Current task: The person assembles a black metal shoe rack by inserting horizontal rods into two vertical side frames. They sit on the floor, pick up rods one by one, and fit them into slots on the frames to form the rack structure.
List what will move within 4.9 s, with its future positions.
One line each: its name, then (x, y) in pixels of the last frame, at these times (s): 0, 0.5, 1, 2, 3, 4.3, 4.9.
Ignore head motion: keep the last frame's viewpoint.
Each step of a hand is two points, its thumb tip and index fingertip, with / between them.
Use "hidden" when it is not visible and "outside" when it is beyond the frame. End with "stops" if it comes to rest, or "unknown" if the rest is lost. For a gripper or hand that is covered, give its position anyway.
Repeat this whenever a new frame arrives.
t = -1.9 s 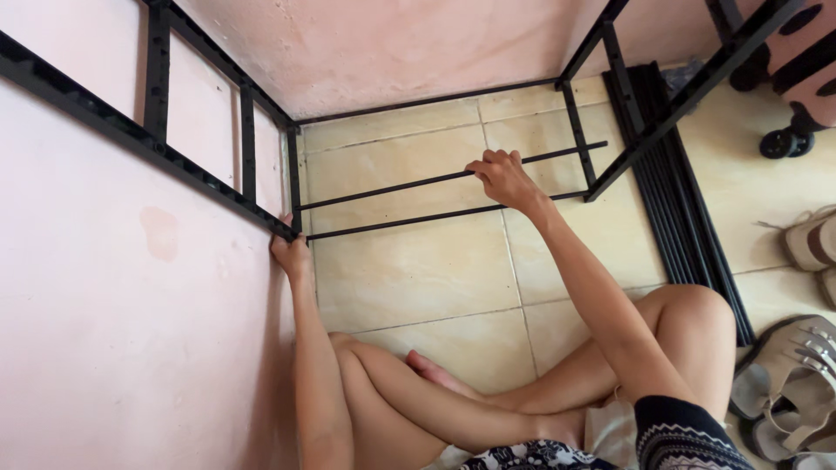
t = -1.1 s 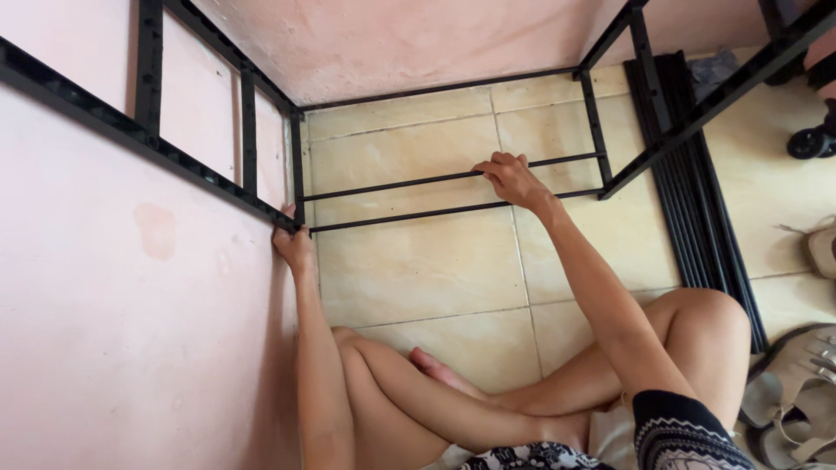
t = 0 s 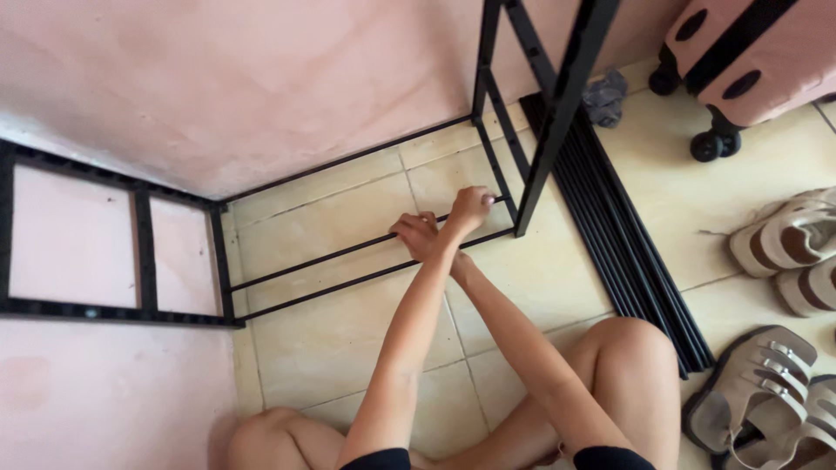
left hand: (493, 197)/(494, 194) (491, 199)/(500, 194) (487, 203)/(496, 194) (481, 199)/(475, 187) (282, 290)/(248, 283) (247, 216)/(203, 208) (232, 220)/(206, 199)
right hand: (399, 238)/(391, 233) (545, 216)/(535, 224) (511, 188)/(504, 197) (509, 195)/(508, 193) (489, 216)/(493, 186) (488, 146)/(504, 112) (497, 129)/(490, 109)

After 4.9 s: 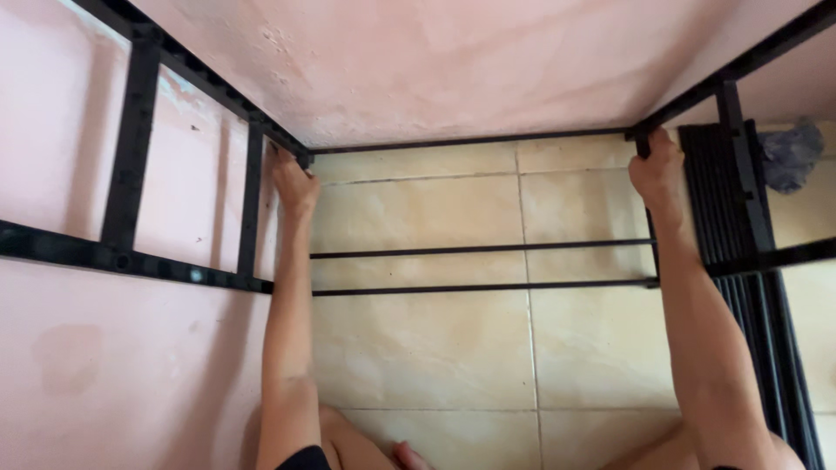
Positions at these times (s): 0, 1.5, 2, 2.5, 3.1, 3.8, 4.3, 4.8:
black metal rod: hidden hidden (788, 333) (808, 356) outside (421, 245) (454, 236) (495, 190)
left hand: (306, 169)/(285, 138) (462, 381)/(471, 362) (516, 391)/(527, 387) (562, 405)/(571, 400) (600, 468)/(614, 462) outside/(192, 408) (305, 277)/(308, 260) (361, 193)/(364, 190)
right hand: (647, 156)/(647, 129) (757, 350)/(747, 347) (764, 353)/(776, 352) (809, 364)/(821, 360) outside (542, 272)/(538, 263) (564, 224)/(555, 208) (576, 206)/(565, 191)

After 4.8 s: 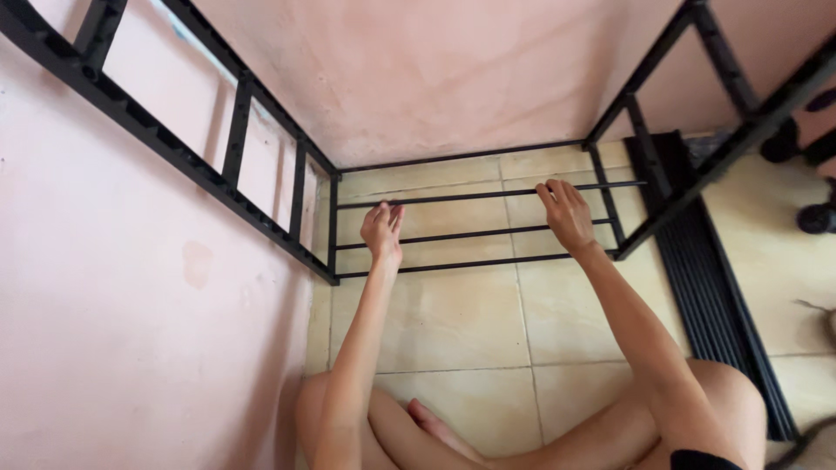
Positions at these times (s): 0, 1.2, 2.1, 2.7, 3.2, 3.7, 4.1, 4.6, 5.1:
black metal rod: (490, 195) (486, 181) (476, 184) (476, 181) (462, 187) (468, 188) (467, 188) (466, 188) (474, 182)
left hand: (384, 206)/(386, 205) (381, 191)/(381, 193) (379, 197)/(377, 198) (454, 180)/(447, 172) (510, 179)/(513, 181) (507, 185)/(513, 183) (509, 184)/(514, 183) (510, 183)/(516, 181) (401, 210)/(387, 187)
right hand: (553, 199)/(542, 187) (522, 180)/(507, 165) (519, 179)/(505, 167) (516, 182)/(506, 171) (592, 168)/(587, 157) (602, 177)/(608, 164) (605, 179)/(611, 169) (604, 178)/(608, 168) (589, 184)/(614, 157)

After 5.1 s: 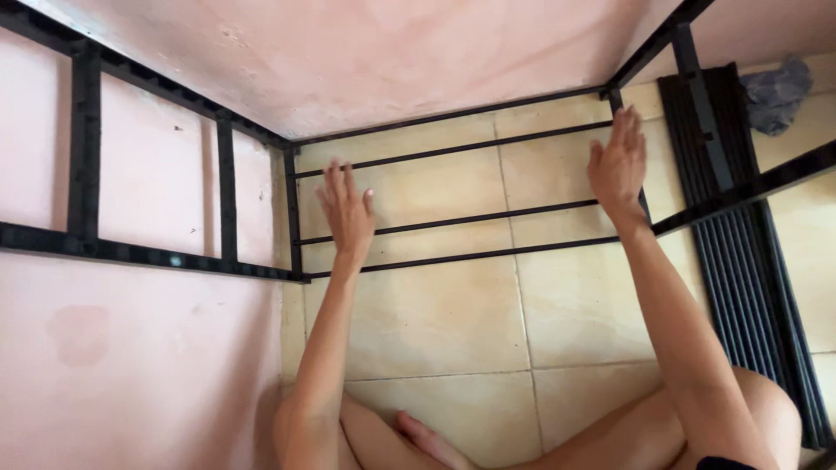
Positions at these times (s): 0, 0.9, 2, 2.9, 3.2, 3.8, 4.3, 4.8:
black metal rod: hidden hidden (785, 270) (778, 243) outside (824, 222) (368, 212) (430, 202)
left hand: (368, 191)/(347, 165) (404, 248)/(371, 217) (712, 339)/(721, 322) (728, 334)/(739, 316) (827, 403)/outside outside (293, 290)/(302, 268) (377, 222)/(388, 207)
right hand: (593, 143)/(625, 109) (520, 231)/(542, 189) (800, 337)/(807, 334) (784, 334)/(796, 330) outside (777, 375)/(795, 374) (564, 215)/(571, 213) (565, 187)/(544, 175)

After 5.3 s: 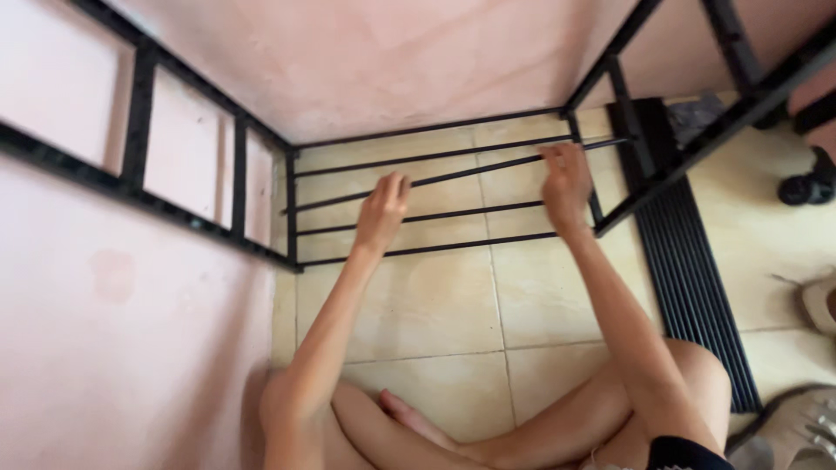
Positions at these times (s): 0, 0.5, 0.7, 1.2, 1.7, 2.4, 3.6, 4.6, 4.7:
black metal rod: (455, 175) (453, 168) (451, 171) (449, 177) (442, 180) (441, 185) (440, 185) (446, 179) (446, 179)
left hand: (396, 197)/(403, 178) (372, 187)/(377, 180) (371, 193)/(375, 186) (376, 199)/(382, 186) (374, 198)/(379, 188) (374, 198)/(380, 191) (390, 199)/(384, 187) (403, 215)/(377, 183) (403, 216)/(376, 183)
right hand: (554, 166)/(542, 150) (527, 167)/(512, 152) (520, 166)/(505, 154) (526, 173)/(515, 158) (522, 179)/(512, 166) (606, 171)/(592, 180) (556, 173)/(581, 151) (531, 181)/(559, 155) (531, 180)/(559, 154)

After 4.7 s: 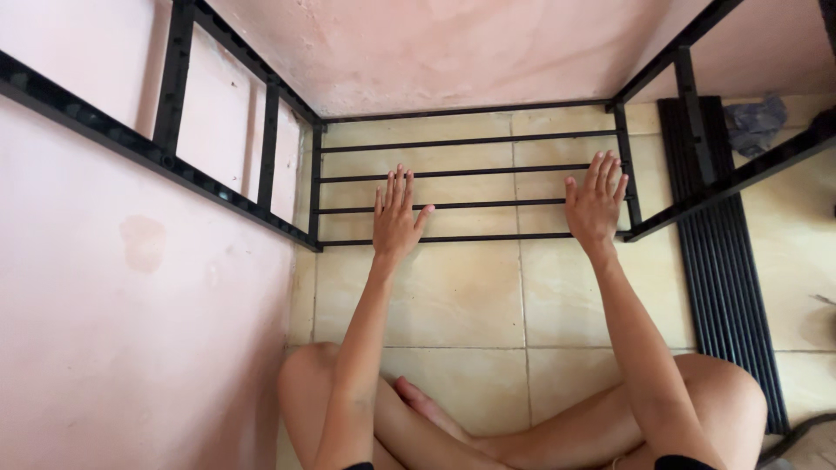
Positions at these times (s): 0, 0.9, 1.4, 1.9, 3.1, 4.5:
left hand: (433, 206)/(408, 170) (364, 248)/(342, 222) (371, 272)/(352, 240) (437, 298)/(447, 269) (434, 302)/(432, 261) (445, 253)/(446, 252)
right hand: (570, 179)/(603, 153) (603, 289)/(627, 246) (608, 305)/(621, 273) (590, 304)/(589, 281) (585, 236)/(598, 230) (674, 269)/(689, 263)

